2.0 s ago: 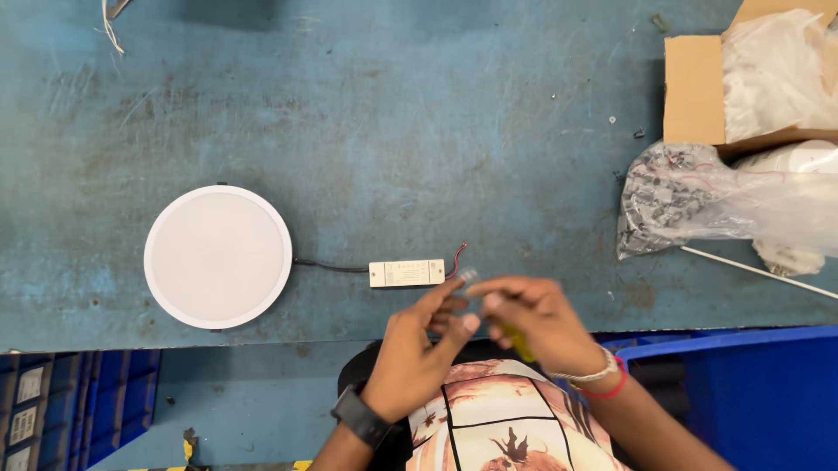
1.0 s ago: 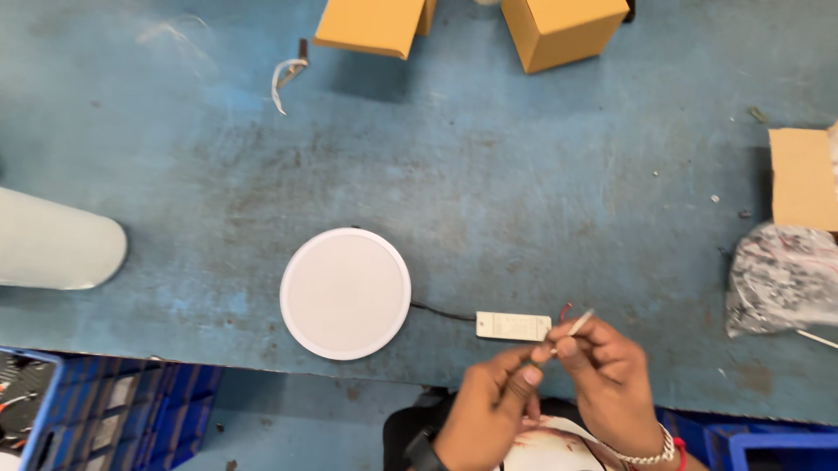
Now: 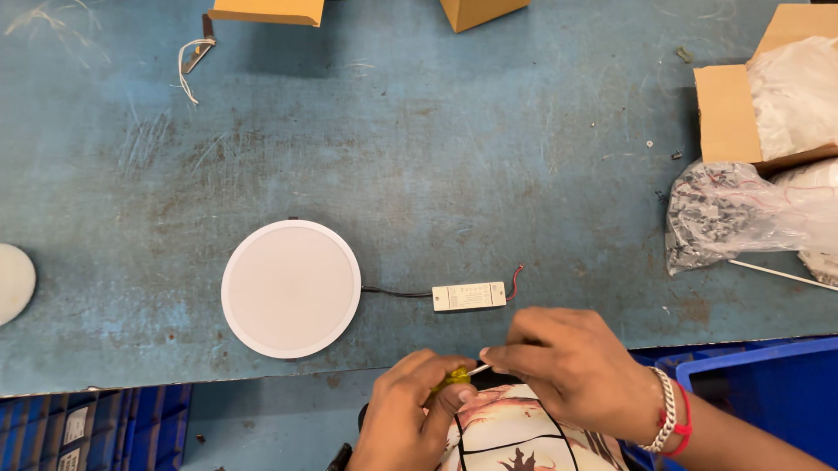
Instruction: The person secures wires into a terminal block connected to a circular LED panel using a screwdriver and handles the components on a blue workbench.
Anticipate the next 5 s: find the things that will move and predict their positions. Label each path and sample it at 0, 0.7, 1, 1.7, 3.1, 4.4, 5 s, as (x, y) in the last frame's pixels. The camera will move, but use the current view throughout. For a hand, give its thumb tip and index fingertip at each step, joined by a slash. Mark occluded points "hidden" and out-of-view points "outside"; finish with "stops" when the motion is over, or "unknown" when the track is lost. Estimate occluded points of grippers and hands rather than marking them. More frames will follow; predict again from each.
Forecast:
yellow-handled screwdriver: (466, 374) (470, 380) (464, 354) (476, 319) (509, 389) (517, 314) (475, 292)
left hand: (470, 389)/(466, 370) (467, 382)/(471, 397) (472, 366)/(480, 368) (483, 345)/(473, 317) (501, 382)/(488, 376) (451, 315)/(440, 288) (453, 311)/(452, 279)
right hand: (514, 373)/(491, 361) (500, 382)/(492, 375) (489, 347)/(487, 330) (470, 339)/(457, 336) (514, 413)/(523, 386) (516, 330)/(517, 313) (475, 299)/(479, 291)

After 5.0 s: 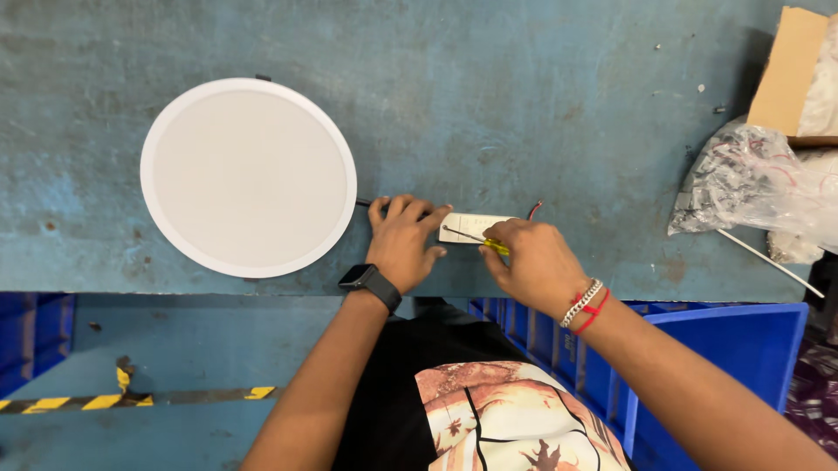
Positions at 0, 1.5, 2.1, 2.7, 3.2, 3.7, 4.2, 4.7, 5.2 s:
yellow-handled screwdriver: (484, 241) (462, 229) (467, 226) (456, 230) (449, 233) (451, 232) (534, 186) (458, 211) (480, 206)
white rectangular LED driver: (478, 229) (468, 227) (469, 225) (461, 229) (452, 228) (454, 228) (479, 232) (483, 221) (475, 226)
left hand: (438, 249)/(447, 210) (447, 240)/(452, 211) (455, 248)/(440, 227) (465, 240)/(438, 232) (461, 241)/(433, 231) (462, 239)/(434, 234) (454, 244)/(437, 233) (443, 240)/(440, 228) (444, 238)/(445, 219)
right hand: (483, 251)/(488, 239) (479, 240)/(483, 234) (479, 238)/(494, 235) (470, 244)/(477, 234) (460, 244)/(455, 221) (465, 240)/(458, 220) (532, 197)/(529, 186) (449, 231)/(449, 221) (461, 233)/(460, 220)

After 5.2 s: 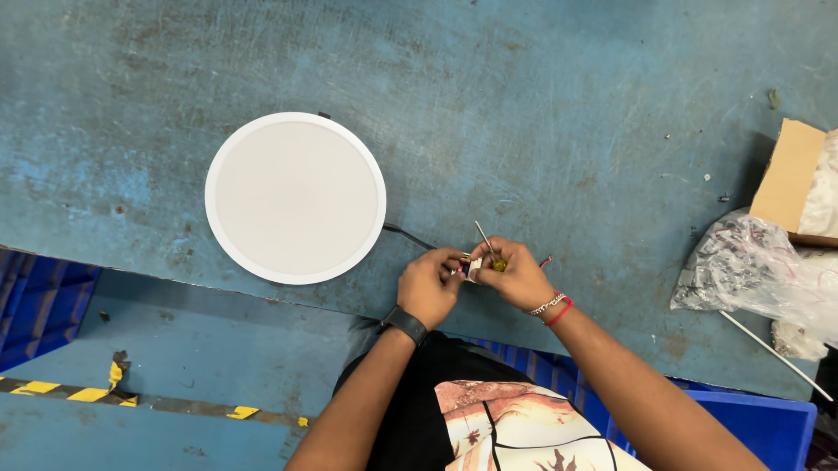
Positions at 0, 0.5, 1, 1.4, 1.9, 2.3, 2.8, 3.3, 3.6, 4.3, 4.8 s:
yellow-handled screwdriver: (492, 251) (502, 254) (505, 254) (501, 260) (485, 255) (532, 226) (504, 234) (512, 248) (532, 242) (521, 270) (537, 232)
left hand: (458, 275)/(461, 258) (464, 275)/(468, 265) (468, 267)/(466, 264) (471, 271)/(466, 264) (470, 276)/(468, 262) (471, 293)/(472, 261) (452, 286)/(448, 256) (453, 280)/(443, 258) (467, 281)/(442, 256) (453, 278)/(441, 239) (451, 262)/(443, 252)
right hand: (473, 274)/(473, 261) (473, 276)/(474, 262) (481, 274)/(479, 256) (477, 268)/(477, 263) (482, 264)/(487, 260) (508, 235)/(513, 229) (478, 254)/(481, 249) (493, 274)/(500, 244) (534, 256)/(531, 231) (514, 271)/(516, 259) (520, 242)/(528, 226)

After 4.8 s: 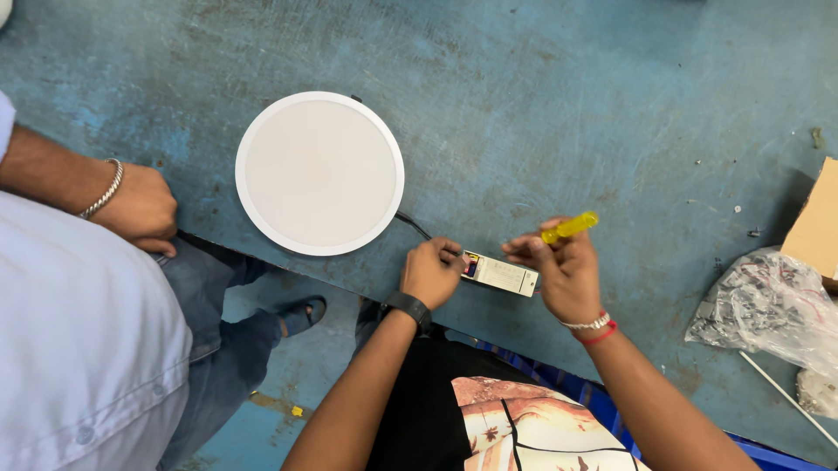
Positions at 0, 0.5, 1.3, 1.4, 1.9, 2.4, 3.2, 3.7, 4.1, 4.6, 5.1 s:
yellow-handled screwdriver: (550, 235) (500, 223) (504, 232) (503, 232) (510, 226) (501, 234) (496, 229) (489, 235) (490, 229) (505, 228) (508, 230)
right hand: (533, 244)/(542, 229) (491, 241)/(491, 220) (489, 245)/(497, 228) (489, 244)/(497, 229) (493, 246)/(500, 222) (491, 251)/(491, 232) (485, 252)/(484, 231) (484, 251)/(480, 234) (482, 250)/(480, 233) (489, 253)/(490, 232) (490, 250)/(494, 230)

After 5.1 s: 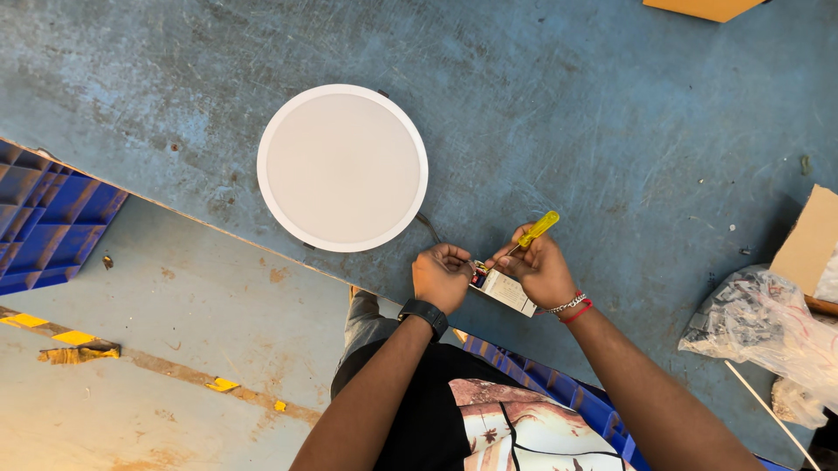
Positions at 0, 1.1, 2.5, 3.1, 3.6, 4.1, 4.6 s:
yellow-handled screwdriver: (524, 242) (528, 247) (522, 241) (535, 240) (524, 266) (503, 277) (499, 304)
left hand: (468, 264)/(466, 257) (471, 262)/(467, 256) (469, 263)/(468, 258) (465, 260)/(459, 253) (482, 260)/(476, 249) (444, 259)/(438, 250) (371, 222)/(380, 211)
right hand: (503, 260)/(510, 241) (506, 262)/(516, 245) (501, 262)/(508, 245) (510, 258)/(516, 246) (509, 276)/(517, 266) (488, 283)/(488, 290) (482, 316)/(480, 325)

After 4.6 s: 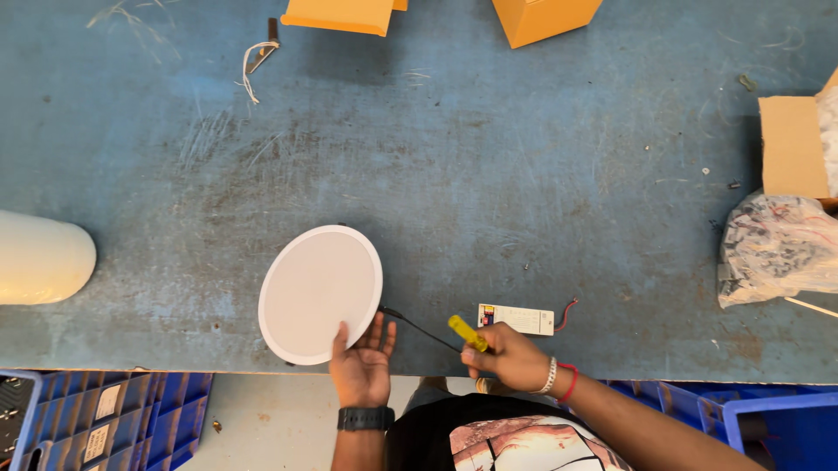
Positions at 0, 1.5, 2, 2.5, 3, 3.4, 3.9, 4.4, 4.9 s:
yellow-handled screwdriver: (474, 340) (378, 319) (378, 318) (384, 308) (382, 300) (376, 292) (378, 299) (386, 305) (399, 308)
round white LED panel: (321, 294) (300, 291) (309, 290) (310, 286) (313, 281) (310, 277) (311, 281) (316, 286) (325, 287)
left hand: (341, 323)/(354, 310) (333, 309)/(351, 311) (337, 312)/(358, 318) (333, 306)/(357, 292) (319, 301)/(346, 279) (319, 296)/(340, 282) (321, 292)/(339, 294) (336, 299)/(354, 303) (354, 307)/(366, 292)
right hand: (462, 357)/(468, 365) (363, 333)/(354, 325) (362, 329)/(351, 322) (368, 320)/(367, 330) (364, 315)/(356, 321) (360, 307)/(356, 318) (362, 310)/(367, 329) (367, 313)/(363, 320) (384, 320)/(391, 339)

